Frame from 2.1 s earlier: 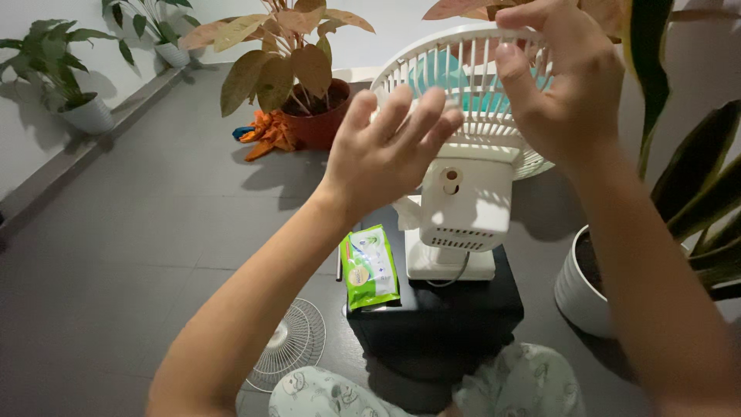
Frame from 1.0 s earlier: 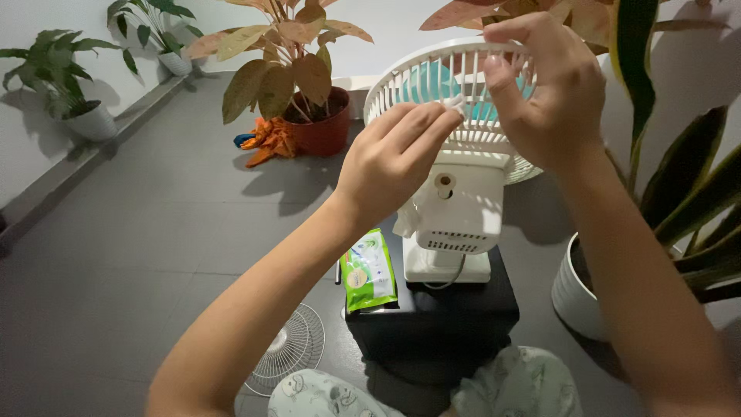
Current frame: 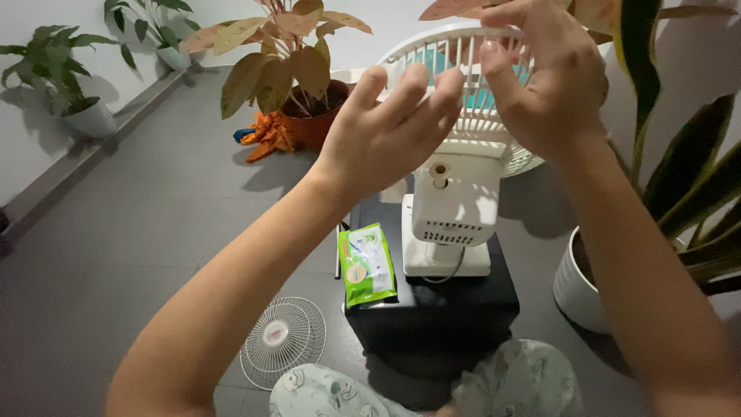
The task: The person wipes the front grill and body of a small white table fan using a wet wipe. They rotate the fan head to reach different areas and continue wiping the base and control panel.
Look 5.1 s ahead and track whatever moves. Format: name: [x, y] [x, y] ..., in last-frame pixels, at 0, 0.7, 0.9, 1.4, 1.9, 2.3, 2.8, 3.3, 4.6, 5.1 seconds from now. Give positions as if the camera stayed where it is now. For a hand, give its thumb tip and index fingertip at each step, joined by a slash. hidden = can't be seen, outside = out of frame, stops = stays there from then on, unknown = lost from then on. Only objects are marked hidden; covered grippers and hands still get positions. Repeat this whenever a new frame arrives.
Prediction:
white wet wipe: [395, 190] [405, 190] [403, 189] [398, 62] [410, 191] [401, 193] [400, 191] [407, 196] [425, 155] [465, 278]
left hand: [435, 105]/[440, 90] [438, 117]/[455, 97] [442, 110]/[444, 103] [431, 97]/[429, 96] [452, 110]/[461, 95] [440, 120]/[447, 109] [441, 112]/[443, 106] [452, 112]/[456, 101] [380, 110]/[382, 96] [461, 238]/[440, 216]
right hand: [501, 50]/[497, 29] [494, 50]/[495, 27] [496, 48]/[493, 24] [498, 49]/[492, 24] [488, 48]/[489, 29] [491, 49]/[488, 22] [491, 50]/[490, 25] [487, 50]/[489, 27] [405, 269]/[408, 237] [471, 259]/[480, 246]

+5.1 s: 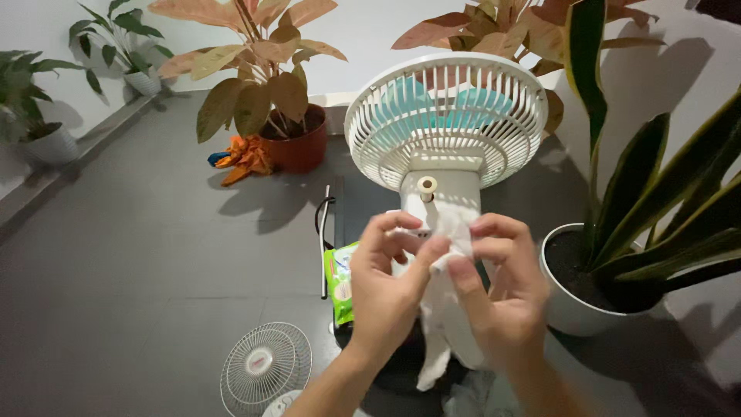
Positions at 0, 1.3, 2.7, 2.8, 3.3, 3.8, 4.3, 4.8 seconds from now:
white wet wipe: [447, 284] [482, 128] [512, 177] [491, 179] [492, 196] [480, 190] [491, 185] [485, 187]
left hand: [441, 247]/[421, 228] [430, 58]/[437, 63] [422, 55]/[427, 56] stops
right hand: [451, 265]/[458, 253] [468, 133]/[470, 124] [516, 127]/[511, 102] [493, 129]/[493, 117] [474, 124]/[476, 113] [471, 132]/[473, 130] [487, 135]/[494, 137] [476, 135]/[484, 138]

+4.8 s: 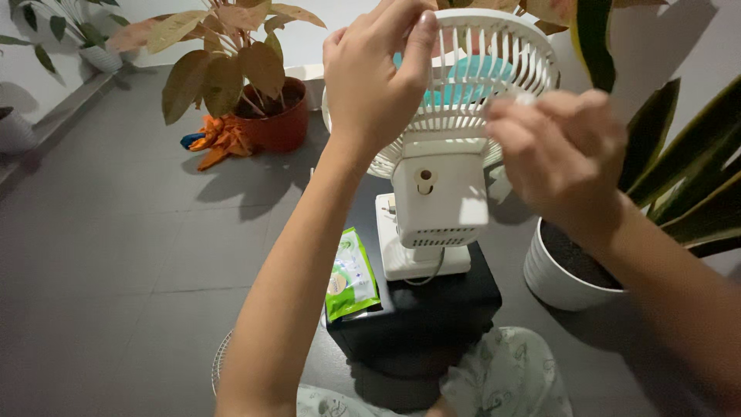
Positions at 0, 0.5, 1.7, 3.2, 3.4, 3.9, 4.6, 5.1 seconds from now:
white wet wipe: [499, 176] [507, 143] [538, 148] [527, 149] [516, 183] [509, 197] [529, 164] [539, 153]
right hand: [489, 117]/[499, 120] [484, 130]/[505, 118] [526, 95]/[558, 90] [515, 115]/[539, 118] [506, 119]/[526, 130] [512, 156]/[528, 162] [511, 137]/[526, 129] [514, 125]/[541, 113]

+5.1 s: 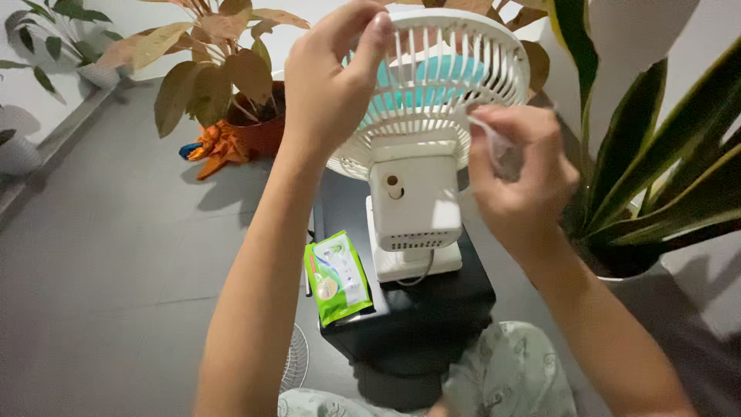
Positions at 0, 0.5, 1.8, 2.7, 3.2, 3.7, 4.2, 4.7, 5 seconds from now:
white wet wipe: [500, 151] [498, 147] [453, 148] [454, 138] [398, 151] [461, 136] [389, 109] [404, 146] [413, 141]
left hand: [381, 18]/[385, 18] [391, 25]/[399, 39] [391, 18]/[400, 24] [392, 22]/[404, 31] [389, 23]/[401, 32] [383, 24]/[395, 29] [385, 26]/[390, 29] stops
right hand: [475, 123]/[497, 111] [468, 125]/[482, 106] [435, 132]/[440, 119] [421, 117]/[441, 105] [397, 141]/[382, 127] [423, 125]/[430, 111] [385, 144]/[378, 133] [392, 134]/[402, 132] [391, 135]/[387, 123]

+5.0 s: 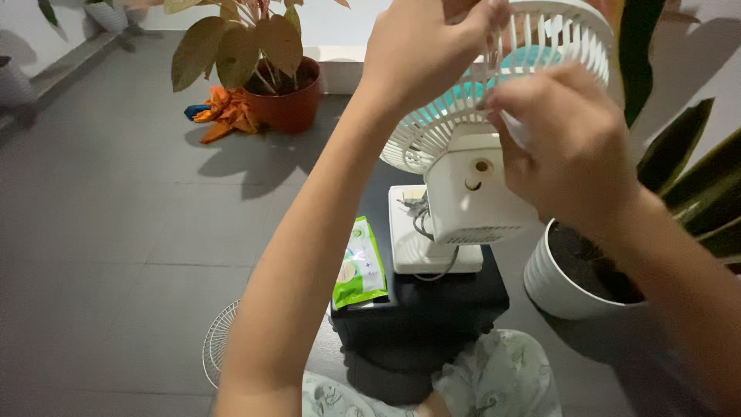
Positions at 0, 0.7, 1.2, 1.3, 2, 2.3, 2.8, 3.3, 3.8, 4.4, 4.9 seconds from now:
small white table fan: [480, 151] [483, 152] [488, 154] [489, 154] [485, 155] [484, 154] [484, 154] [500, 155] stops
white wet wipe: [516, 130] [540, 151] [621, 151] [592, 148] [565, 137] [548, 132] [564, 152] [584, 190] [558, 244] [540, 270] [525, 269]
left hand: [495, 11]/[493, 18] [496, 7]/[496, 8] [496, 8]/[499, 25] [497, 10]/[497, 29] [496, 6]/[494, 15] [497, 8]/outside [495, 10]/[494, 14] [475, 100]/[467, 80] [544, 230]/[541, 200] [536, 245]/[558, 224] [520, 238]/[526, 219]
right hand: [489, 121]/[499, 107] [516, 137]/[531, 116] [579, 125]/[612, 113] [552, 130]/[581, 114] [533, 119]/[536, 104] [503, 130]/[507, 121] [553, 142]/[549, 134] [604, 140]/[605, 131] [572, 220]/[566, 217] [545, 249]/[538, 217] [537, 260]/[549, 236]

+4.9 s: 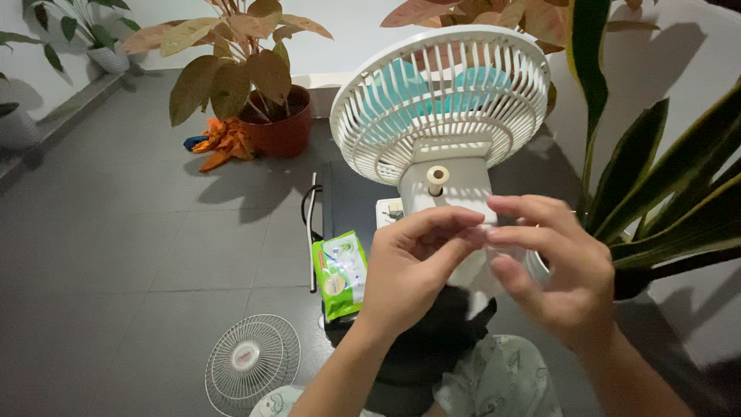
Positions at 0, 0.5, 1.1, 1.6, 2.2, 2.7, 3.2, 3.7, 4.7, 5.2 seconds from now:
white wet wipe: [480, 264] [476, 263] [481, 211] [474, 229] [485, 227] [503, 229] [501, 227] [484, 226] [509, 189] [497, 157]
left hand: [473, 236]/[479, 218] [455, 226]/[452, 226] [411, 71]/[399, 18] [412, 80]/[401, 36] [413, 82]/[404, 31] [414, 81]/[402, 30] [415, 83]/[404, 39] [412, 83]/[399, 41] [417, 79]/[406, 34] [407, 90]/[400, 46]
right hand: [491, 255]/[497, 231] [473, 247]/[482, 223] [462, 141]/[467, 128] [456, 153]/[452, 142] [443, 148]/[442, 139] [458, 144]/[463, 134] [458, 140]/[462, 132] [440, 136]/[444, 130] [500, 135]/[485, 131] [499, 141]/[502, 132]

